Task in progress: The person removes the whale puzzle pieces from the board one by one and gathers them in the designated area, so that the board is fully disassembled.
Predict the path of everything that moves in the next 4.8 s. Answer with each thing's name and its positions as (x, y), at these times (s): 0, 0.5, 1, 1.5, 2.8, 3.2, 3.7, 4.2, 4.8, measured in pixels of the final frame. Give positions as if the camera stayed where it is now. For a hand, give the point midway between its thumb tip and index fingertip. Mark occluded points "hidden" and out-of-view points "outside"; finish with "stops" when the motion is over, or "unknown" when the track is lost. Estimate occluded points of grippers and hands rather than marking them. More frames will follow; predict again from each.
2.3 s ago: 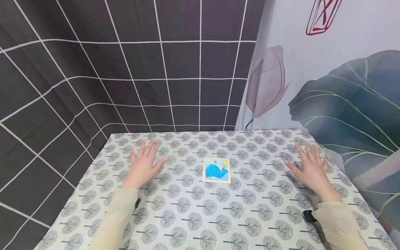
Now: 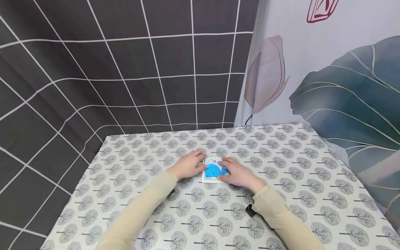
light blue corner puzzle piece: (209, 162) (209, 162) (209, 162) (209, 162) (208, 162) (208, 161) (208, 160) (203, 157) (180, 151)
left hand: (210, 161) (210, 163) (210, 164) (210, 164) (210, 163) (210, 162) (210, 160) (204, 156) (180, 149)

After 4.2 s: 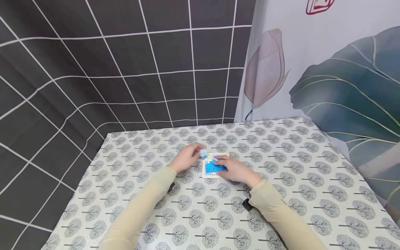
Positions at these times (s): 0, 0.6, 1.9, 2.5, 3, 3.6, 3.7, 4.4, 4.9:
light blue corner puzzle piece: (204, 153) (181, 148) (174, 145) stops
left hand: (204, 152) (181, 145) (172, 143) stops

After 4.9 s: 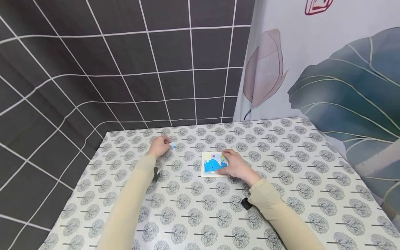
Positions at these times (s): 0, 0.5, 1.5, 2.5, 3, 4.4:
left hand: (172, 145) (185, 144) (212, 157) stops

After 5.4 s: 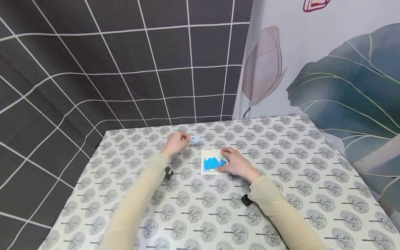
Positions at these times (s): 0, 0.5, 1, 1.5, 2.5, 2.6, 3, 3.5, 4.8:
puzzle piece with pink and purple spout: (194, 140) (181, 138) (182, 141) (182, 142) (181, 142) (181, 142) (180, 143) hidden (181, 142)
left hand: (192, 139) (178, 139) (179, 143) (179, 143) (178, 141) (178, 142) (178, 140) (191, 141) (218, 155)

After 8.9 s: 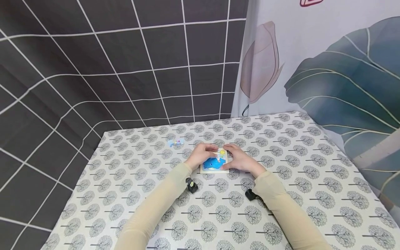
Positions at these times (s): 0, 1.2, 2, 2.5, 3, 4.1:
puzzle piece with yellow sun: (222, 153) (222, 152) (222, 153) (221, 152) (220, 149) (192, 140)
left hand: (221, 152) (221, 150) (223, 153) (222, 154) (219, 148) (191, 140)

